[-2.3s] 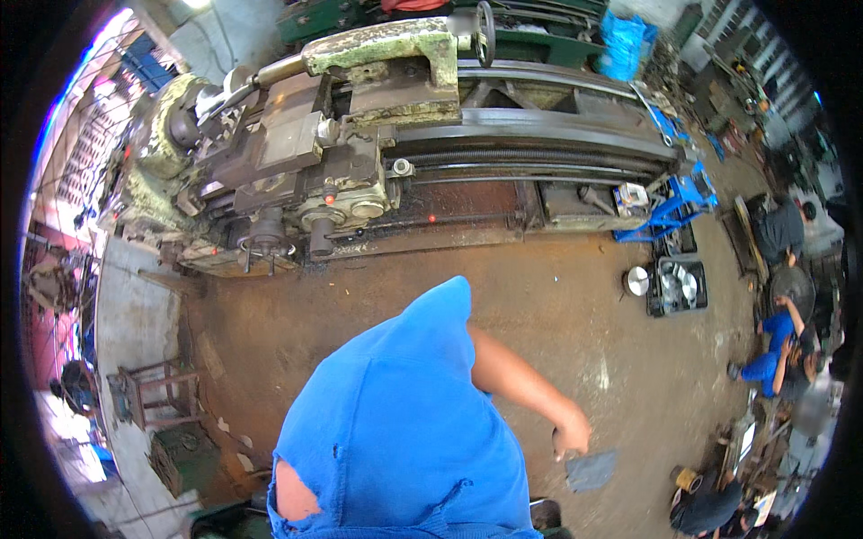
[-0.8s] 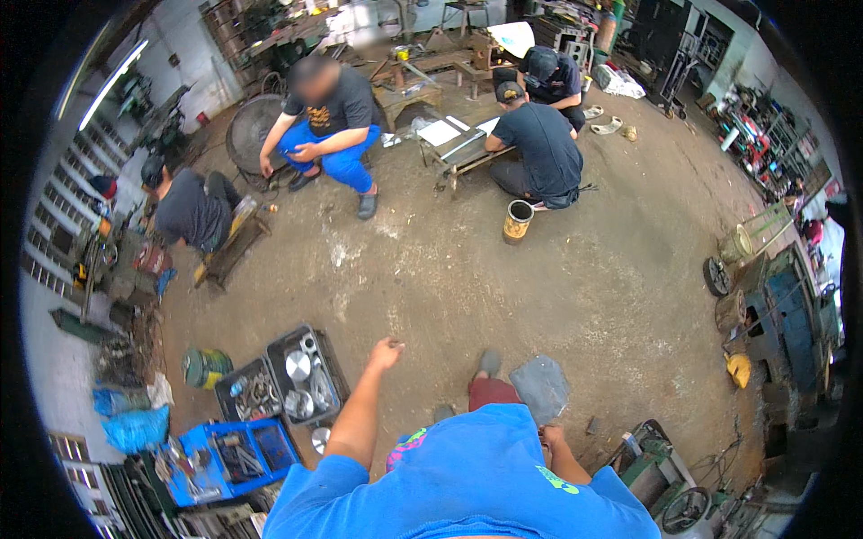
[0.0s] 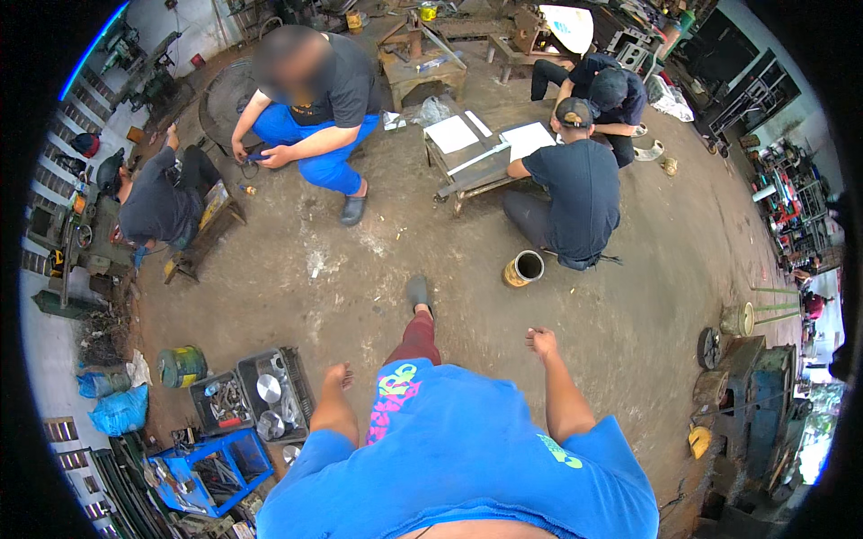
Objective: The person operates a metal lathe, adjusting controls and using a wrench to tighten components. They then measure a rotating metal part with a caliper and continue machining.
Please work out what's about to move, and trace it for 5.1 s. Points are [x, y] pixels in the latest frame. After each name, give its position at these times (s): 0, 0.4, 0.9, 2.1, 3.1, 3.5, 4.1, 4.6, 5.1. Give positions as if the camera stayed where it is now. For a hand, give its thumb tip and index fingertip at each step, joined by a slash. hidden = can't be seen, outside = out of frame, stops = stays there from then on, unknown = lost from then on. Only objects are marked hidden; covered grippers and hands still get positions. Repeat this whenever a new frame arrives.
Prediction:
left hand: [348, 361]/[350, 365] [358, 258]/[359, 266] [380, 232]/[381, 236] [411, 189]/[407, 194] [413, 169]/[405, 175] stops
right hand: [528, 333]/[529, 332] [528, 308]/[527, 310] [529, 249]/[526, 254] [507, 155]/[509, 160] [533, 167]/[538, 177] [520, 124]/[519, 131] [530, 115]/[529, 121] stops

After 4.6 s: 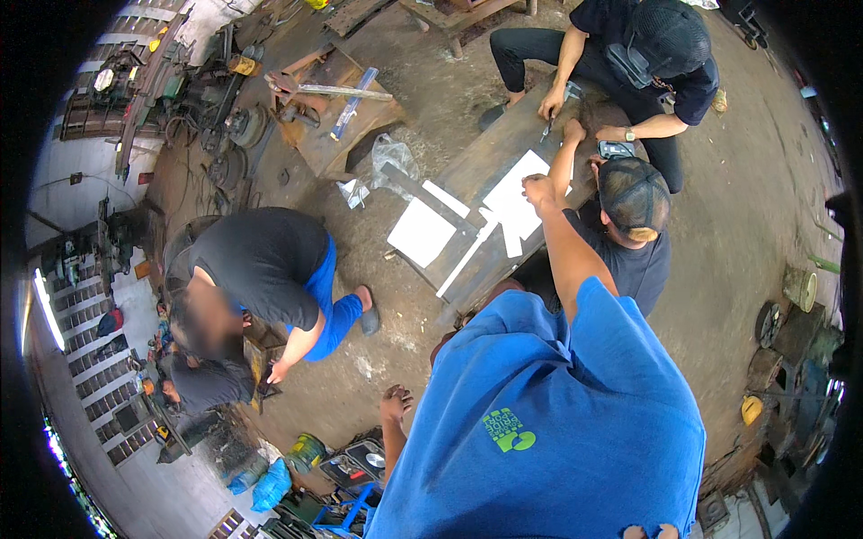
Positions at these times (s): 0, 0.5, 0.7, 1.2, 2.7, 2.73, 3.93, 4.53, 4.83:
steel vernier caliper: [557, 109] [557, 109] [557, 109] [557, 109] hidden hidden [433, 531] outside outside
left hand: [401, 386]/[401, 384] [400, 385]/[399, 383] [396, 382]/[396, 380] [401, 384]/[401, 382] [408, 395]/[407, 393] [410, 397]/[409, 395] [451, 508]/[445, 511] outside outside
right hand: [523, 181]/[522, 183] [520, 181]/[520, 183] [530, 169]/[525, 177] [523, 167]/[525, 168] [539, 118]/[534, 122] [536, 119]/[532, 120] [433, 484]/[437, 479] outside outside

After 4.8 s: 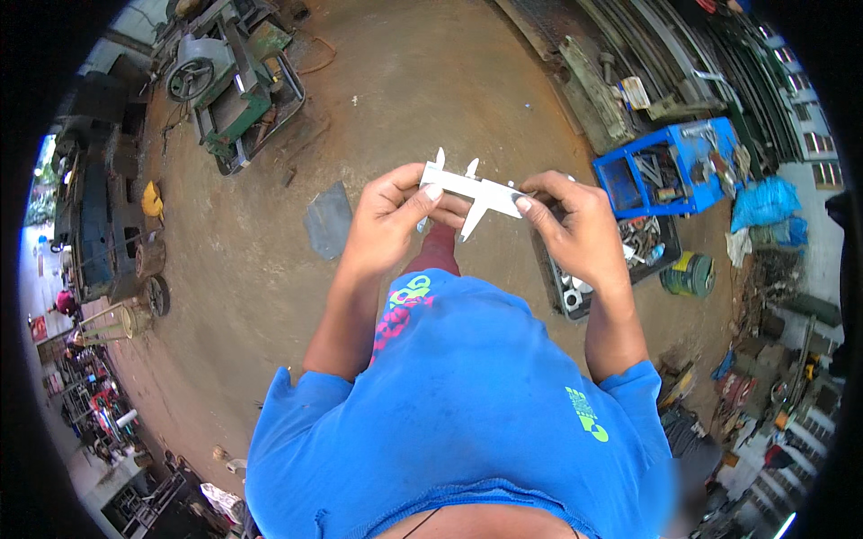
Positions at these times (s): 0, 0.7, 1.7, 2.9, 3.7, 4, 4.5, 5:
steel vernier caliper: [512, 202] outside outside hidden hidden hidden hidden hidden
left hand: [436, 187]/[452, 180] outside outside unknown
right hand: [522, 203]/[527, 195] outside outside unknown

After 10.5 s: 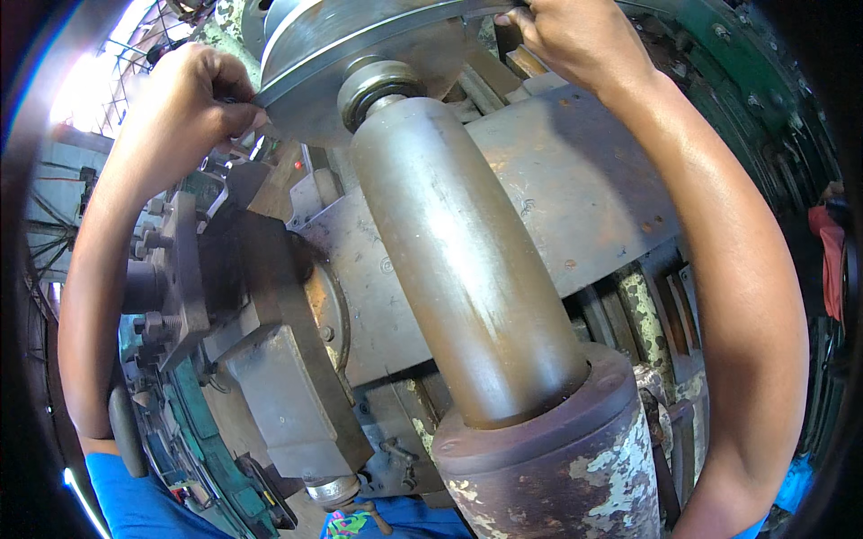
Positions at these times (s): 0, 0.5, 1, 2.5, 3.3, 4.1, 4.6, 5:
left hand: [252, 116]/[247, 114] [252, 116]/[244, 119] [250, 117]/[248, 118] [249, 115]/[241, 117] [252, 115]/[246, 116] [235, 130]/[230, 125] [218, 122]/[210, 120] [219, 120]/[208, 120]
right hand: [517, 4]/outside outside outside outside [513, 4]/[518, 1] [528, 26]/[525, 2] [562, 62]/[564, 32] [566, 66]/[571, 37]

